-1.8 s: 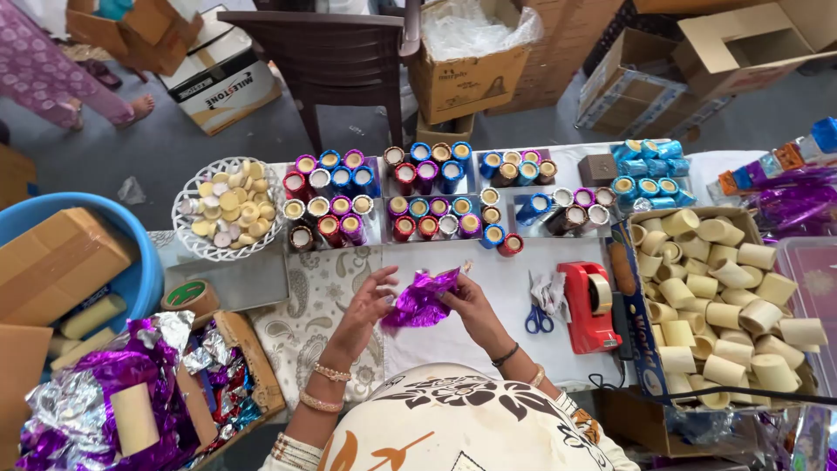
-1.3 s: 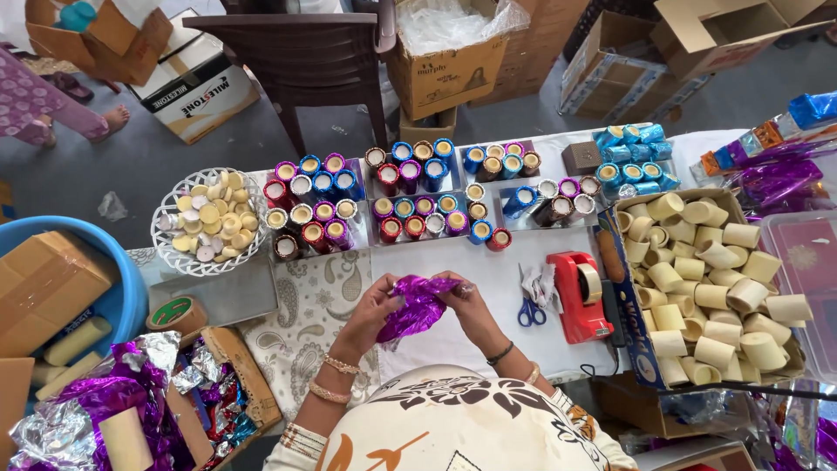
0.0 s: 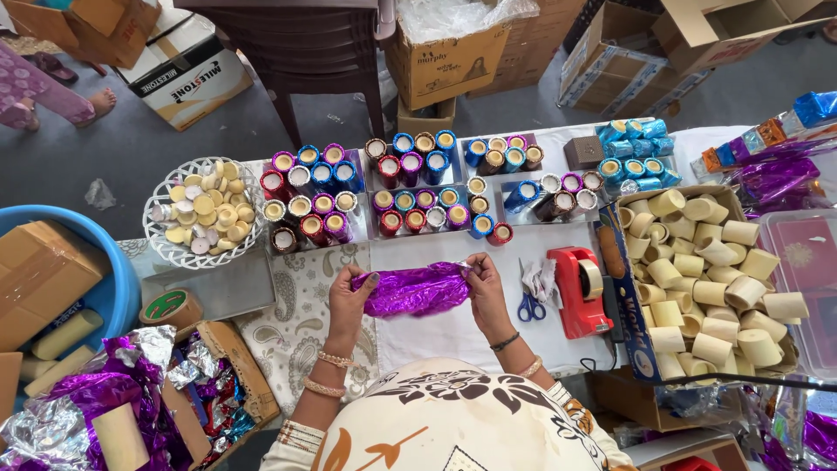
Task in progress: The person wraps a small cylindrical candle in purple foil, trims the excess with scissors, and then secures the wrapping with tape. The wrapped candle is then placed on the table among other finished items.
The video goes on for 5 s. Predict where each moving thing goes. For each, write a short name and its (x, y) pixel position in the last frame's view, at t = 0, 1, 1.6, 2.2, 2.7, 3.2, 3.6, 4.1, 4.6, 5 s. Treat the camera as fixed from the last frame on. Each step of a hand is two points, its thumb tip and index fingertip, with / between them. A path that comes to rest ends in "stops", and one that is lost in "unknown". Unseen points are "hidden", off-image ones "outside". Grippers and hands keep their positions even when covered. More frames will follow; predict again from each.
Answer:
purple foil sheet: (416, 289) (428, 311) (422, 302) (414, 325) (411, 328) (414, 329) (420, 325) (419, 331) stops
left hand: (377, 279)/(370, 279) (426, 289)/(423, 285) (412, 285)/(403, 285) (425, 303)/(415, 280) (424, 305)/(414, 278) (422, 297)/(414, 291) (428, 306)/(420, 302) (423, 299)/(417, 292) (422, 301)/(420, 301) (423, 301)/(423, 298)
right hand: (463, 268)/(468, 263) (453, 274)/(453, 269) (460, 284)/(461, 265) (438, 284)/(434, 271) (435, 291)/(435, 289) (433, 290)/(431, 285) (450, 274)/(446, 277) (439, 295)/(433, 288) stops

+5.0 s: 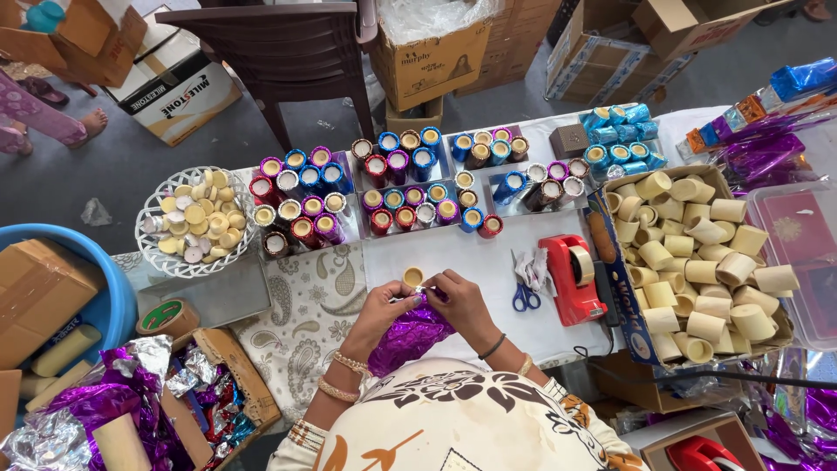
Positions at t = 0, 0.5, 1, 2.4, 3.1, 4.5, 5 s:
purple foil sheet: (411, 334) (412, 332) (417, 324) (420, 320) (414, 303) (409, 304) (403, 311)
left hand: (417, 301)/(417, 298) (419, 301)/(418, 297) (408, 295)/(409, 290) (402, 293)/(401, 276) (386, 289)/(382, 278) (360, 320)/(352, 312) (416, 347)/(421, 316)
right hand: (427, 292)/(427, 285) (433, 288)/(436, 281) (441, 275)/(437, 277) (441, 274)/(436, 271) (445, 274)/(443, 273) (458, 273)/(457, 277) (455, 294)/(457, 280)

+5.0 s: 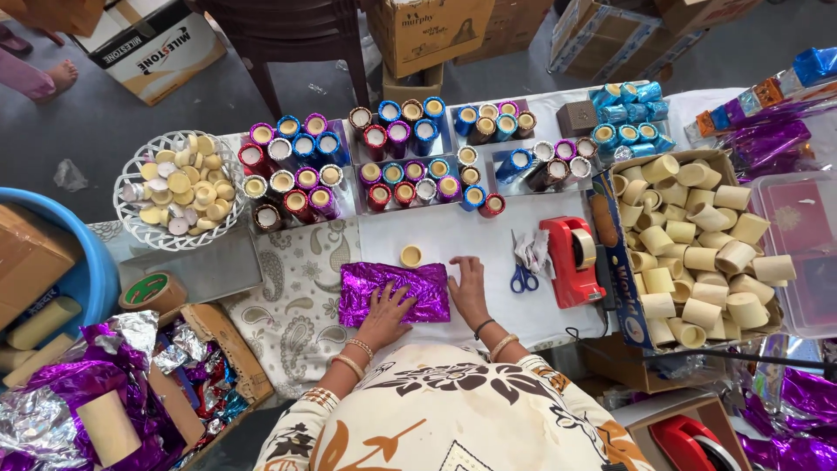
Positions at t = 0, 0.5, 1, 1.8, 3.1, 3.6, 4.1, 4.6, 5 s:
purple foil sheet: (398, 292) (401, 302) (402, 302) (405, 304) (406, 303) (398, 298) (407, 298) (424, 285) (433, 284)
blue-handled scissors: (521, 271) (521, 271) (521, 271) (521, 271) (521, 271) (521, 271) (521, 271) (524, 267) (512, 286)
left hand: (410, 329)/(416, 298) (405, 318)/(414, 287) (404, 321)/(415, 291) (406, 322)/(417, 291) (406, 321)/(419, 291) (407, 318)/(416, 285) (413, 311)/(412, 280) (424, 313)/(425, 284) (432, 308)/(432, 280)
right hand: (452, 277)/(454, 262) (422, 275)/(423, 268) (421, 277)/(421, 272) (420, 277)/(424, 271) (436, 277)/(430, 271) (439, 268)/(433, 261) (474, 276)/(478, 271) (523, 281)/(530, 266) (511, 305)/(519, 281)

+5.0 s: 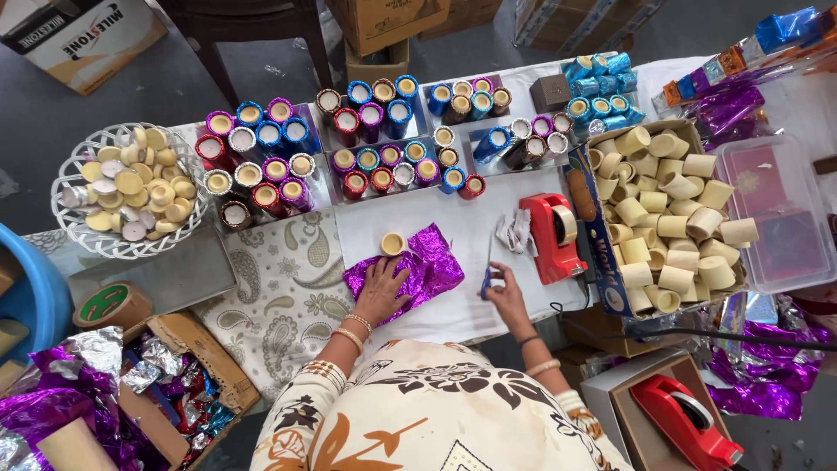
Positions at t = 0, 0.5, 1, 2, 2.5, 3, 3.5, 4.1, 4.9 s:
purple foil sheet: (408, 273) (408, 272) (400, 274) (406, 274) (407, 269) (408, 269) (405, 267) (385, 281) (385, 289)
blue-handled scissors: (488, 272) (448, 323) (439, 319) (433, 306) (428, 296) (425, 287) (423, 279) (425, 276) (481, 269)
right hand: (487, 289)/(493, 265) (450, 337)/(446, 325) (436, 333)/(437, 321) (426, 321)/(436, 311) (421, 313)/(432, 304) (419, 305)/(431, 297) (417, 299)/(429, 290) (423, 299)/(434, 288) (443, 259)/(438, 245)

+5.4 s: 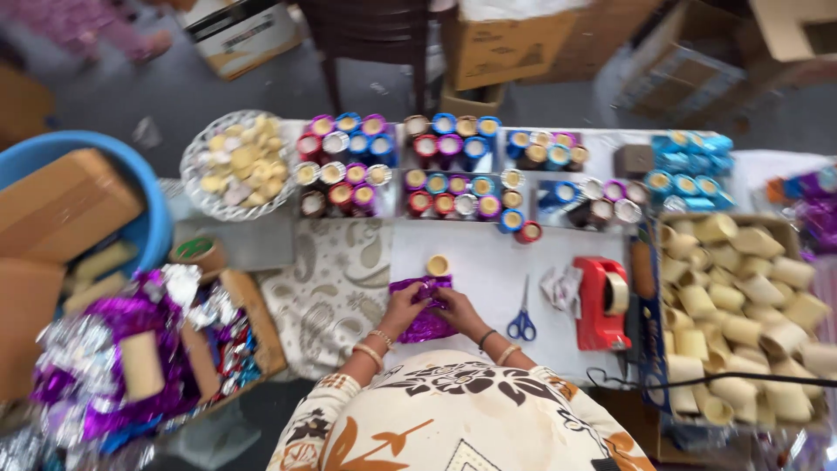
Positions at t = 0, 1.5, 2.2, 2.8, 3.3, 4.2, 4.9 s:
purple foil sheet: (422, 314) (420, 291) (424, 290) (436, 278) (418, 292) (444, 273) (438, 273)
small cream cylindrical candle: (437, 266) (437, 266) (437, 266) (437, 266) (442, 255) (443, 284) (441, 278)
left hand: (428, 300)/(428, 285) (265, 349)/(244, 351) (266, 342)/(253, 347) (419, 275)/(412, 278) (399, 286)/(399, 286) (426, 278)/(419, 275) (415, 283)/(413, 266)
right hand: (433, 309)/(433, 297) (458, 319)/(440, 305) (447, 309)/(446, 298) (453, 292)/(455, 271) (447, 281)/(448, 249) (436, 301)/(444, 273) (446, 297)/(443, 268)

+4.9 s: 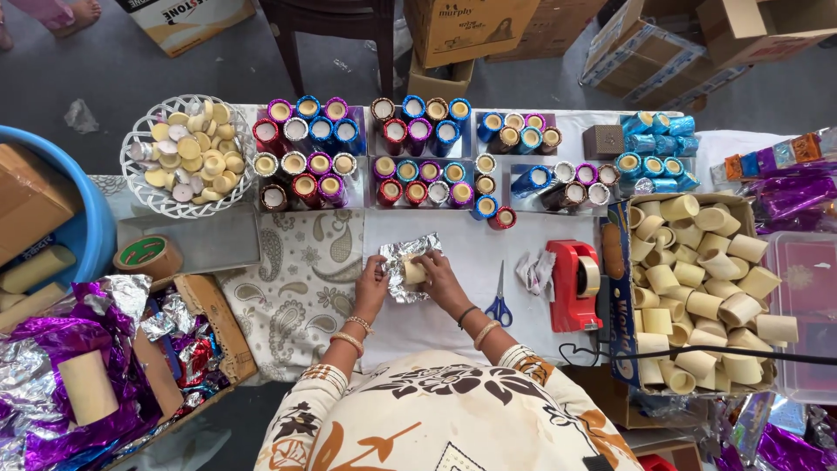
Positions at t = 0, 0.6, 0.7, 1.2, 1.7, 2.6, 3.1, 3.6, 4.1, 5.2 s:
left hand: (387, 276)/(384, 259) (408, 304)/(407, 278) (406, 294)/(406, 281) (402, 269)/(397, 268) (383, 260)/(378, 259) (404, 286)/(413, 267) (407, 283)/(415, 267) (407, 276)/(414, 271) (411, 272)/(413, 266) (406, 268)/(401, 263)
right hand: (419, 289)/(415, 261) (419, 279)/(419, 257) (418, 291)/(417, 259) (424, 275)/(417, 254) (423, 266)/(419, 253) (424, 263)/(419, 253) (436, 268)/(436, 256) (435, 267)/(433, 259) (428, 269)/(430, 265) (421, 266)/(420, 258)

